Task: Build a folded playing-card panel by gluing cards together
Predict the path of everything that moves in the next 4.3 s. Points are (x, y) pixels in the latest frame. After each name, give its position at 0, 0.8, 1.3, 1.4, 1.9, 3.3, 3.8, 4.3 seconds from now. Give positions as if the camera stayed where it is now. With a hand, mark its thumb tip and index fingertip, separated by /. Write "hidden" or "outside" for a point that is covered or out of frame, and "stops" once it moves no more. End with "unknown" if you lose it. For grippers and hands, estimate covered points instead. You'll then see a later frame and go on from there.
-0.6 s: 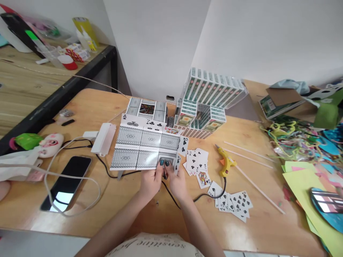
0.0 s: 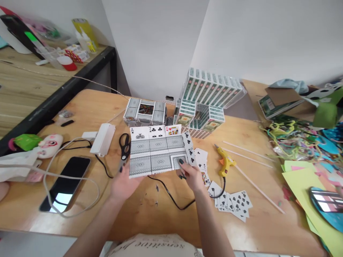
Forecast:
glued playing-card panel: (160, 151) (159, 155) (158, 154) (157, 152) (154, 151) (153, 151) stops
three of clubs card: (190, 159) (190, 159) (190, 159) (190, 159) (193, 159) (190, 148) (184, 149) (181, 156)
left hand: (118, 162)/(141, 157) (150, 164)/(149, 158) (150, 163)/(147, 154) (149, 162)/(146, 153) (146, 161)/(144, 152) (146, 161)/(145, 154) (146, 161)/(145, 153) (144, 159)/(142, 150)
right hand: (180, 163)/(186, 174) (177, 157)/(177, 153) (183, 159)/(187, 152) (188, 163)/(194, 151) (191, 169)/(197, 157) (195, 155)/(194, 158) (191, 157)/(191, 160) (184, 161)/(183, 166)

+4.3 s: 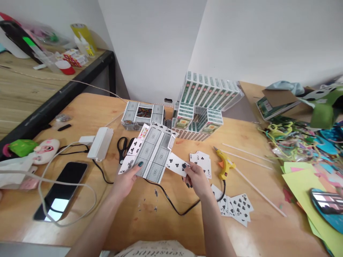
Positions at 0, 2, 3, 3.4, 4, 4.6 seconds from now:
glued playing-card panel: (151, 152) (159, 155) (158, 154) (152, 150) (154, 149) (160, 157)
three of clubs card: (177, 165) (179, 167) (158, 155) (176, 161) (176, 158) (179, 167)
left hand: (142, 163)/(140, 154) (149, 165)/(145, 156) (156, 170)/(157, 164) (141, 162)/(137, 157) (140, 169)/(136, 156) (143, 173)/(138, 158)
right hand: (183, 165)/(182, 169) (183, 161)/(179, 165) (157, 157)/(165, 146) (180, 156)/(168, 161) (173, 153)/(166, 154) (179, 163)/(177, 166)

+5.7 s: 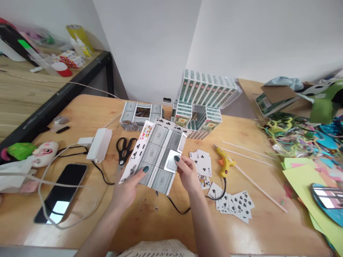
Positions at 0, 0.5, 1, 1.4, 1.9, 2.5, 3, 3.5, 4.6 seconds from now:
glued playing-card panel: (156, 156) (160, 158) (151, 147) (154, 145) (154, 145) (156, 147) (161, 149) (160, 148) (159, 152)
three of clubs card: (173, 161) (171, 165) (158, 160) (155, 159) (153, 160) (155, 160) (161, 164) (159, 163) (160, 166)
left hand: (146, 168)/(144, 159) (147, 166)/(145, 159) (158, 169)/(157, 160) (152, 167)/(155, 163) (150, 165)/(150, 162) (155, 166)/(154, 166) (157, 169)/(161, 169) (159, 166)/(160, 168) (161, 170)/(158, 183)
right hand: (176, 158)/(174, 166) (172, 163)/(171, 167) (163, 159)/(161, 164) (157, 161)/(152, 166) (151, 163)/(148, 168) (156, 163)/(157, 174) (158, 165)/(161, 175) (158, 164)/(162, 175) (162, 167)/(165, 185)

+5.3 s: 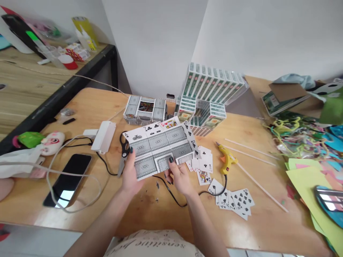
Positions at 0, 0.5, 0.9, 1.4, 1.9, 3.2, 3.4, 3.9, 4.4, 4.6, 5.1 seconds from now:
glued playing-card panel: (160, 147) (163, 147) (164, 153) (167, 153) (156, 148) (149, 143) (150, 143) (152, 143) (150, 142) (152, 143) (155, 144)
three of clubs card: (165, 161) (169, 159) (177, 158) (180, 156) (172, 151) hidden hidden hidden hidden hidden hidden
two of clubs card: (205, 159) (205, 159) (205, 159) (205, 159) (203, 152) (182, 154) (182, 154) (187, 152) (181, 156) (180, 159) (179, 162)
left hand: (137, 150)/(146, 145) (148, 156)/(149, 149) (147, 169)/(151, 144) (162, 167)/(163, 148) (149, 153)/(146, 142) (146, 150)/(140, 143) (146, 151)/(140, 142) (146, 151)/(140, 141) (147, 149)/(141, 141) (148, 149)/(142, 141) (148, 149)/(144, 140)
right hand: (170, 159)/(169, 179) (172, 156)/(168, 166) (181, 152)/(177, 150) (174, 161)/(177, 143) (195, 154)/(196, 151) (183, 155)/(182, 158) (182, 155)/(182, 157) (186, 155)/(186, 157) (180, 158)/(180, 160) (179, 159)/(180, 168) (176, 163)/(180, 176)

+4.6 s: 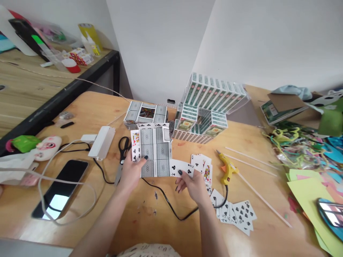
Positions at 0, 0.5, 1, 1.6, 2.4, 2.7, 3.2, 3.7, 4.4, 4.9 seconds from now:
three of clubs card: hidden hidden hidden (173, 153) (166, 155) (167, 157) (169, 160) stops
two of clubs card: (182, 169) (180, 172) (179, 172) (178, 171) (161, 176) stops
right hand: (180, 169)/(180, 178) (177, 173)/(181, 186) (174, 173)/(179, 187) (175, 172)/(178, 186) (159, 178)/(156, 180) (160, 177)/(159, 181) (159, 175)/(160, 180) (158, 173)/(159, 172) (172, 168)/(169, 173) (164, 174)/(160, 179)

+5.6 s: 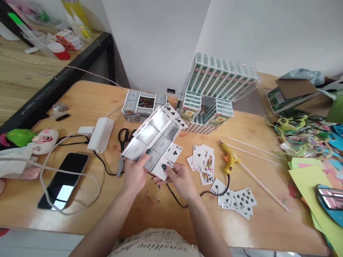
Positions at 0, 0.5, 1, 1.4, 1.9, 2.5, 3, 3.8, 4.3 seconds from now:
glued playing-card panel: (155, 138) (154, 137) (155, 138) (153, 137) (154, 137) (152, 137) (160, 136) (175, 140) (178, 142)
three of clubs card: (173, 153) (172, 152) (176, 153) (175, 151) (179, 154) (178, 154) (182, 150) (182, 161) (183, 162)
two of clubs card: (163, 168) (162, 168) (164, 170) (163, 170) (164, 172) (157, 169) (163, 159) (162, 159) (164, 156)
left hand: (151, 151)/(145, 140) (150, 149)/(144, 139) (154, 153)/(150, 143) (159, 159)/(157, 149) (159, 158)/(156, 151) (156, 161)/(156, 153) (166, 170)/(164, 165) (163, 165)/(161, 169) (164, 161)/(161, 168)
right hand: (165, 165)/(160, 171) (176, 161)/(170, 166) (169, 174)/(167, 162) (169, 175)/(165, 163) (159, 170)/(157, 166) (159, 166)/(161, 170) (166, 159)/(168, 168) (168, 158)/(169, 166) (168, 157)/(169, 165)

